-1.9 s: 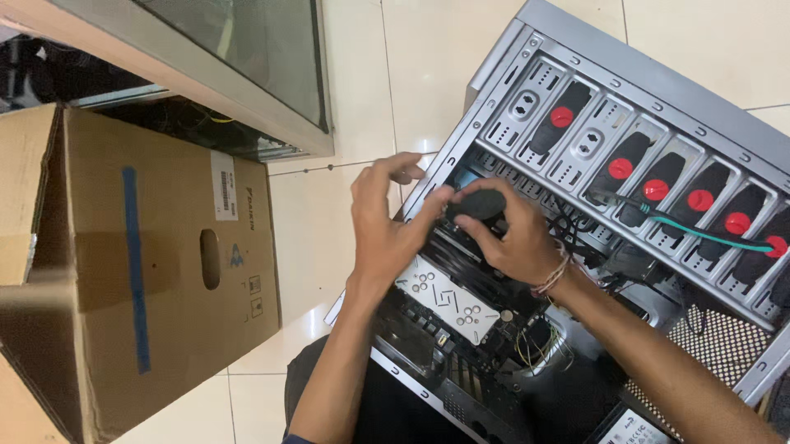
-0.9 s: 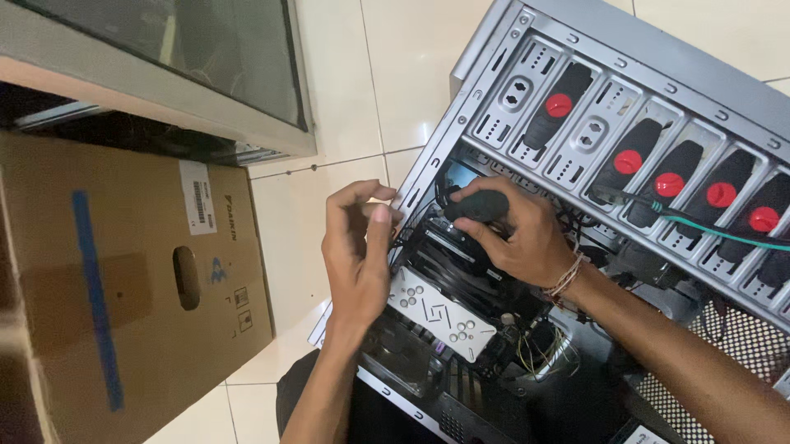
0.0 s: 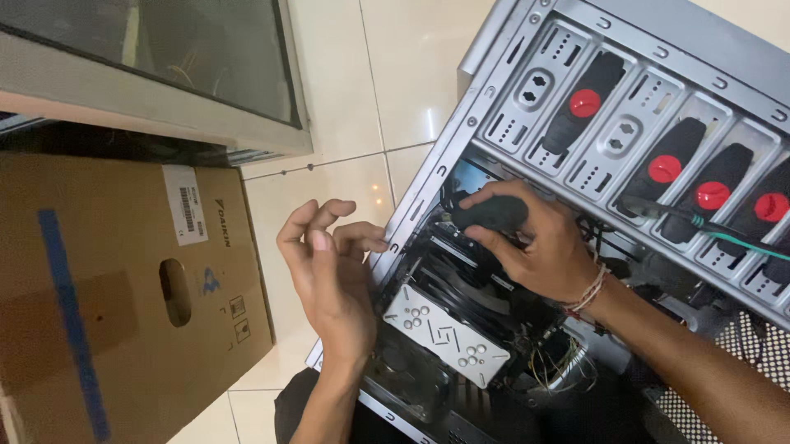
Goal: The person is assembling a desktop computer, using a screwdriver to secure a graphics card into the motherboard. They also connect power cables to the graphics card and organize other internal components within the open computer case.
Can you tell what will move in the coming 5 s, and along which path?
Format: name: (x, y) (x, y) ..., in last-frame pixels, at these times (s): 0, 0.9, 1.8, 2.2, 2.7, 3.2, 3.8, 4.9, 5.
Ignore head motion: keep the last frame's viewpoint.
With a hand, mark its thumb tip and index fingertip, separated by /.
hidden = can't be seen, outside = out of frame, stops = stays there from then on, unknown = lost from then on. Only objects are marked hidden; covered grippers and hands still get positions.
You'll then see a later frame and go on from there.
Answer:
screwdriver with dark green handle: (489, 216) (498, 215) (499, 220) (487, 223) (482, 224) (568, 276) (617, 377) (599, 354) (564, 345)
left hand: (318, 235)/(313, 205) (488, 348)/(502, 303) (490, 324)/(493, 307) (499, 324)/(505, 309) (507, 321)/(512, 324) (438, 348)/(498, 295) (440, 322)/(491, 293) (405, 291)/(387, 258) (350, 260)/(346, 241)
right hand: (472, 219)/(470, 190) (479, 226)/(487, 198) (480, 229)/(488, 200) (468, 237)/(474, 201) (465, 234)/(472, 206) (531, 283)/(544, 251) (580, 369)/(596, 346) (571, 353)/(566, 352) (507, 344)/(535, 336)

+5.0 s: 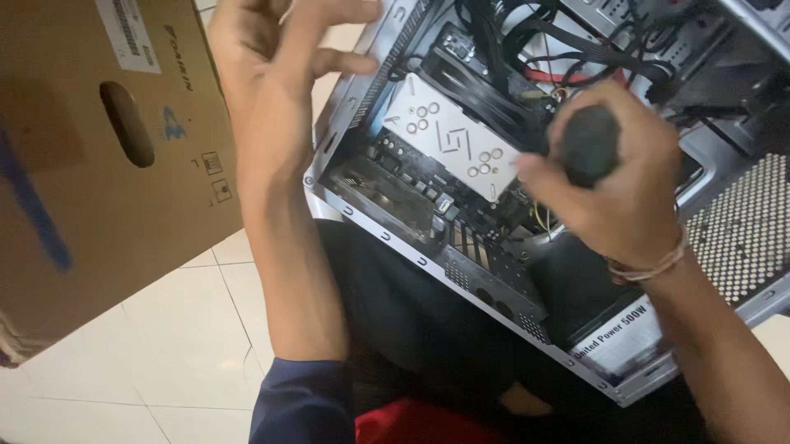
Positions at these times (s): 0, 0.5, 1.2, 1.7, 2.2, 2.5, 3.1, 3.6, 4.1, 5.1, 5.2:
screwdriver with dark green handle: (586, 146) (496, 157) (492, 163) (506, 153) (537, 142) (702, 77) (704, 67) (683, 70) (551, 159) (519, 168) (511, 174)
left hand: outside outside outside outside (417, 23)/(414, 3) (408, 172)/(475, 70) (380, 136)/(469, 64) (394, 141)/(473, 64) (402, 137)/(468, 44) (407, 142)/(470, 38) (422, 132)/(469, 40)
right hand: (520, 157)/(554, 141) (453, 181)/(506, 94) (450, 174)/(501, 98) (452, 180)/(508, 90) (461, 179)/(518, 60) (621, 49)/(633, 39) (640, 19)/(651, 27) (623, 28)/(636, 38) (483, 204)/(543, 108) (461, 190)/(537, 114) (455, 195)/(529, 119)

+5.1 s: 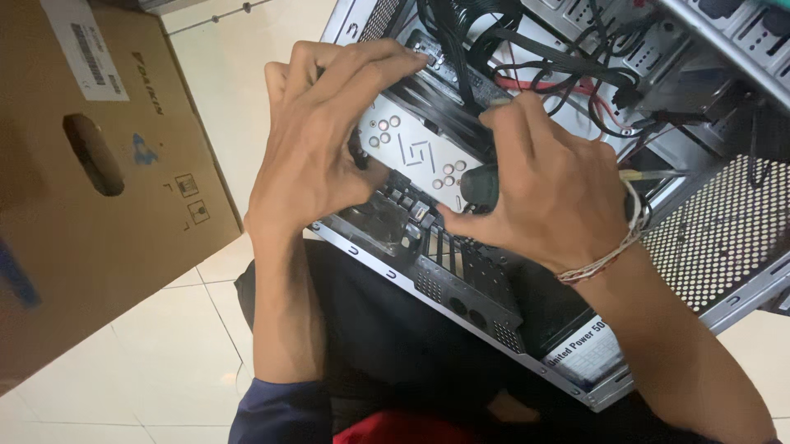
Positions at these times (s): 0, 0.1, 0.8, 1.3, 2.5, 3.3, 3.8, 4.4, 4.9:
screwdriver with dark green handle: (483, 187) (474, 194) (482, 191) (482, 183) (502, 207) (505, 234) (655, 118) (451, 41) (448, 33)
left hand: (367, 166)/(417, 65) (381, 155)/(415, 67) (385, 150)/(418, 70) (331, 104)/(347, 11) (267, 20)/outside (259, 8)/outside (274, 5)/(278, 15) (613, 186)/(569, 227) (574, 164)/(558, 196)
right hand: (428, 210)/(495, 135) (422, 215)/(488, 139) (428, 208)/(491, 130) (431, 213)/(491, 130) (453, 224)/(505, 141) (460, 246)/(502, 163) (585, 133)/(618, 82) (426, 69)/(435, 16) (418, 62)/(431, 8)

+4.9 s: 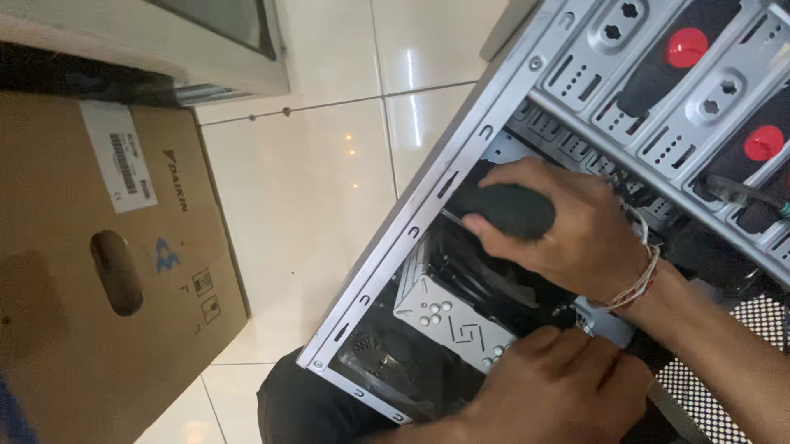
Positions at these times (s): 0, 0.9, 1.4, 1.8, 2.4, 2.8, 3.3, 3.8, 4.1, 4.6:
screwdriver with dark green handle: (504, 210) (487, 189) (478, 186) (480, 186) (479, 189) (476, 192) (471, 208) (473, 201) stops
left hand: (626, 358)/(609, 390) (507, 204)/(514, 166) (493, 205)/(500, 168) (496, 205)/(503, 168) (491, 208)/(502, 170) (494, 216)/(498, 174) (512, 234)/(479, 198) (506, 227)/(488, 185) stops
right hand: (469, 228)/(488, 185) (466, 212)/(471, 189) (480, 198)/(478, 190) (481, 195)/(466, 179) (483, 198)/(469, 180) (486, 203)/(466, 182) (468, 223)/(461, 198) (478, 210)/(466, 196) stops

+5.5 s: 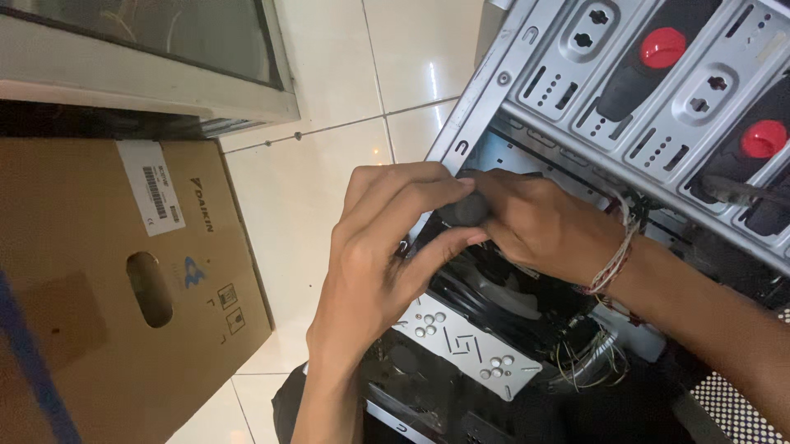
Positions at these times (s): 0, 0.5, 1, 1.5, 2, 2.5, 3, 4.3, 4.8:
screwdriver with dark green handle: (463, 208) (458, 220) (481, 204) (481, 202) (481, 203) (479, 205) (457, 229) (492, 180) (490, 215)
left hand: (481, 235)/(466, 193) (470, 237)/(475, 195) (460, 217)/(493, 180) (468, 218)/(491, 176) (465, 217)/(489, 178) (464, 221)/(487, 183) (497, 258)/(458, 222) (380, 188)/(418, 159) (306, 185)/(372, 165)
right hand: (479, 223)/(461, 196) (476, 224)/(456, 196) (466, 219)/(485, 197) (468, 219)/(487, 196) (475, 218)/(483, 199) (475, 219)/(477, 199) (457, 248)/(467, 197) (474, 211)/(481, 190) (471, 240)/(459, 224)

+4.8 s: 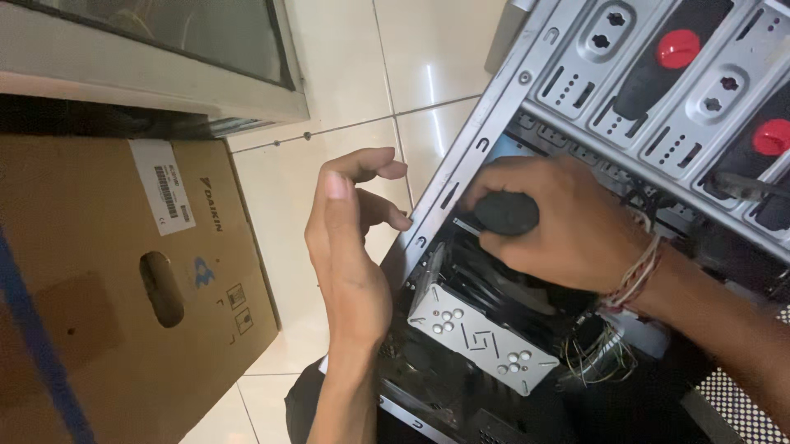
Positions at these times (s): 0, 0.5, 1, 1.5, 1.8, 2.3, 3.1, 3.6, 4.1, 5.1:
screwdriver with dark green handle: (502, 213) (509, 201) (516, 206) (526, 206) (504, 201) (495, 196) (488, 222) (472, 223) (487, 212) (504, 199)
left hand: (333, 182)/(392, 164) (343, 185)/(399, 172) (351, 180)/(401, 175) (355, 185)/(404, 179) (353, 185)/(406, 176) (351, 186)/(407, 176) (354, 185)/(410, 175) (359, 185)/(413, 175) (370, 188)/(421, 178) (374, 186)/(423, 182)
right hand: (484, 238)/(472, 222) (478, 223)/(467, 213) (485, 236)/(478, 211) (496, 219)/(491, 205) (474, 219)/(462, 202) (467, 213)/(476, 215) (507, 251)/(454, 213) (481, 245)/(470, 234) (497, 236)/(525, 240) (457, 205)/(493, 194)

